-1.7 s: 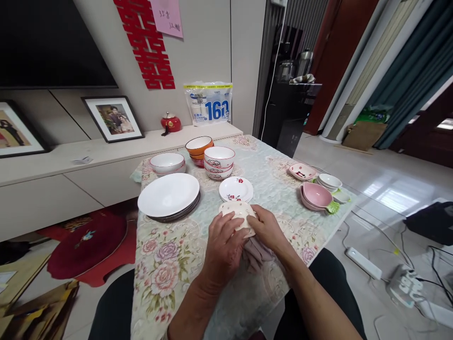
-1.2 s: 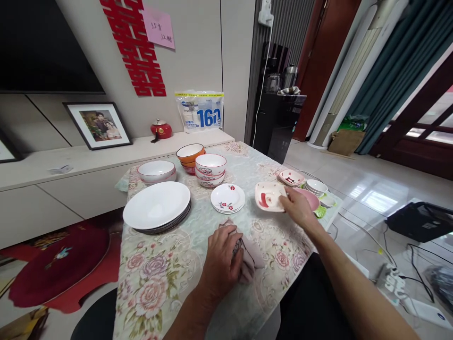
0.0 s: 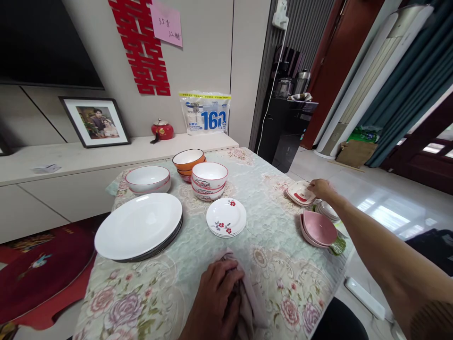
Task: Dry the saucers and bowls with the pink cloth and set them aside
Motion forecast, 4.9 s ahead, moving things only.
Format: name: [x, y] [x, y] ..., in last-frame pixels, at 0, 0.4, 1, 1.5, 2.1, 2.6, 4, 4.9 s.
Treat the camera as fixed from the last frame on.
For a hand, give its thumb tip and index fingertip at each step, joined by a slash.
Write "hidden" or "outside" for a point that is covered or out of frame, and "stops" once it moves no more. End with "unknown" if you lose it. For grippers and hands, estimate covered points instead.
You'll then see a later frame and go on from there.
white saucer with red flowers: [226, 216] [226, 216] [226, 216] [226, 217] [227, 218] [223, 217] [191, 282] [200, 300]
pink cloth: [246, 296] [247, 295] [243, 311] [241, 306] [241, 306] [241, 306] [241, 306] [213, 265]
left hand: [231, 295]/[245, 276] [231, 293]/[245, 274] [226, 286]/[233, 273] [218, 266]/[220, 256] [211, 262]/[207, 245] [213, 258]/[207, 234] [189, 298]/[178, 271] [197, 318]/[195, 277]

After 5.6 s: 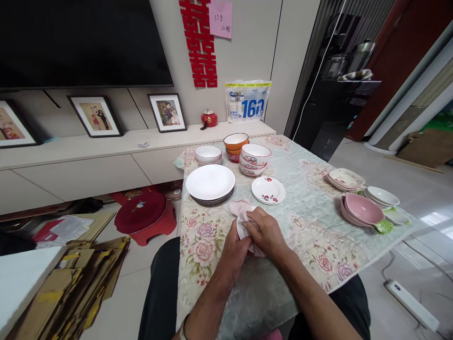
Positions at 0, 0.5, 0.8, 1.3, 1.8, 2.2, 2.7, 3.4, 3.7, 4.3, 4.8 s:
white saucer with red flowers: [253, 231] [257, 235] [259, 239] [261, 235] [261, 239] [260, 233] [261, 236] [259, 236] [262, 238] [260, 236] [259, 231]
pink cloth: [244, 214] [247, 215] [257, 215] [260, 214] [262, 215] [265, 216] [263, 217] [243, 224] [268, 233] [245, 220] [243, 222]
left hand: [254, 240]/[250, 218] [254, 240]/[250, 218] [253, 243]/[256, 225] [257, 241]/[257, 220] [254, 242]/[256, 223] [259, 236]/[255, 215] [258, 238]/[257, 218] [261, 242]/[256, 224] [259, 242]/[257, 217] [260, 240]/[255, 222] [263, 242]/[257, 221]
right hand: [249, 221]/[246, 224] [251, 222]/[248, 224] [259, 217]/[257, 213] [263, 216]/[261, 211] [264, 215]/[262, 209] [265, 214]/[263, 209] [264, 214]/[261, 208] [249, 228]/[241, 221] [266, 214]/[262, 206] [250, 227]/[243, 220] [251, 230]/[244, 225]

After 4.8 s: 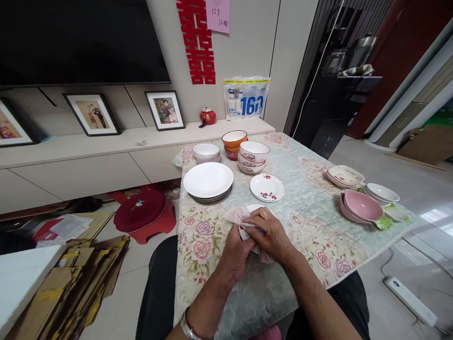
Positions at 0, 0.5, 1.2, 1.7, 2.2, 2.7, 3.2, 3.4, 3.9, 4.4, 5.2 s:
white saucer with red flowers: [256, 229] [257, 235] [260, 238] [261, 240] [261, 232] [261, 234] [262, 238] [261, 230] [261, 232] [262, 236] [258, 232]
pink cloth: [241, 220] [249, 214] [259, 212] [257, 210] [262, 207] [260, 211] [262, 214] [268, 219] [263, 210] [263, 218] [256, 212]
right hand: [248, 227]/[242, 222] [254, 221]/[249, 215] [260, 214]/[258, 209] [258, 214]/[255, 207] [262, 213]/[258, 206] [259, 214]/[254, 207] [263, 212]/[261, 206] [267, 212]/[265, 206] [264, 211]/[261, 205] [264, 211]/[262, 204] [259, 216]/[255, 213]

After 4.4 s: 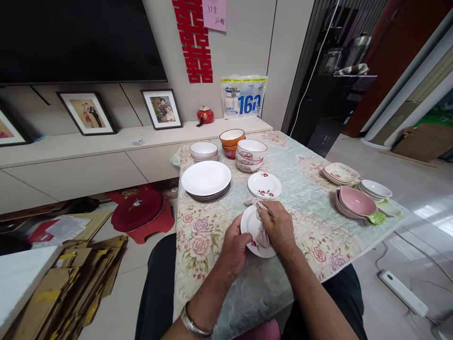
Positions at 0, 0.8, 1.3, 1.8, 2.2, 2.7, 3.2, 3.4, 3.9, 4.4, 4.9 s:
pink cloth: [260, 214] [253, 209] [253, 210] [251, 213] [255, 213] [257, 212] [251, 213] [263, 219] [242, 222] [248, 214] [259, 211]
left hand: [254, 239]/[254, 211] [256, 238]/[253, 210] [256, 241]/[253, 211] [257, 241]/[254, 212] [257, 242]/[256, 211] [258, 244]/[258, 212] [259, 246]/[258, 217] [254, 235]/[250, 211] [263, 236]/[261, 221] [261, 239]/[260, 215] [264, 237]/[260, 214]
right hand: [261, 208]/[259, 201] [257, 213]/[253, 210] [257, 213]/[252, 212] [255, 214]/[252, 212] [261, 209]/[259, 210] [263, 207]/[262, 207] [254, 209]/[249, 204] [263, 207]/[261, 201] [246, 220]/[242, 221] [254, 213]/[251, 211] [261, 208]/[259, 206]

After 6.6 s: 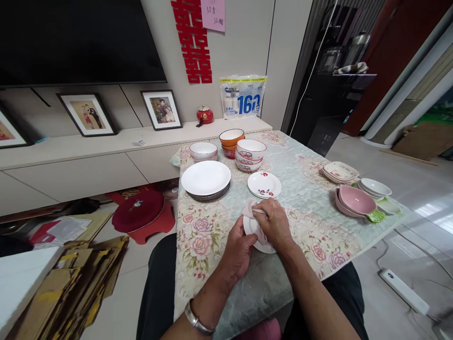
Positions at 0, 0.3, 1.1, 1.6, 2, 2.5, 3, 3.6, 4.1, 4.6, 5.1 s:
pink cloth: [251, 214] [254, 213] [250, 218] [248, 224] [256, 214] [256, 214] [256, 217] [252, 217] [259, 221] [257, 217] [255, 215]
right hand: [256, 211]/[253, 211] [262, 211]/[258, 211] [259, 214]/[254, 213] [253, 219]/[249, 221] [264, 209]/[262, 207] [262, 209]/[261, 206] [261, 209]/[260, 210] [259, 211]/[256, 213] [263, 209]/[262, 210] [261, 209]/[258, 208] [259, 210]/[257, 211]

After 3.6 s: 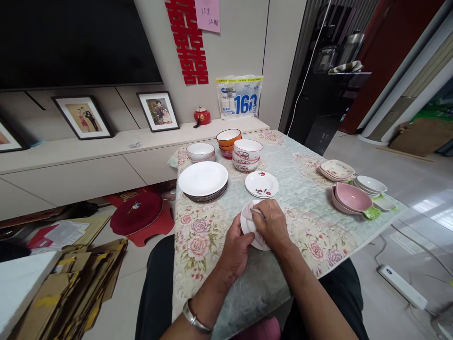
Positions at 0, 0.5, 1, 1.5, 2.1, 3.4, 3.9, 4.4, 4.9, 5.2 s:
white saucer with red flowers: [258, 227] [258, 227] [257, 222] [258, 226] [260, 230] [260, 228] [260, 234] stops
pink cloth: [250, 216] [257, 221] [255, 216] [253, 214] [249, 216] [262, 214] [250, 216] [254, 217] [250, 216] [260, 214]
left hand: [259, 236]/[254, 209] [257, 234]/[255, 211] [260, 232]/[254, 208] [259, 236]/[256, 210] [259, 238]/[259, 215] [251, 219]/[252, 210] [259, 230]/[258, 215] [260, 231]/[258, 214] [263, 237]/[263, 225] [263, 237]/[262, 222]
right hand: [257, 211]/[254, 212] [260, 209]/[260, 210] [258, 208]/[256, 208] [256, 209]/[255, 210] [254, 208]/[253, 209] [265, 206]/[263, 201] [255, 208]/[252, 204] [259, 206]/[255, 201] [255, 210]/[250, 206] [263, 203]/[261, 201]

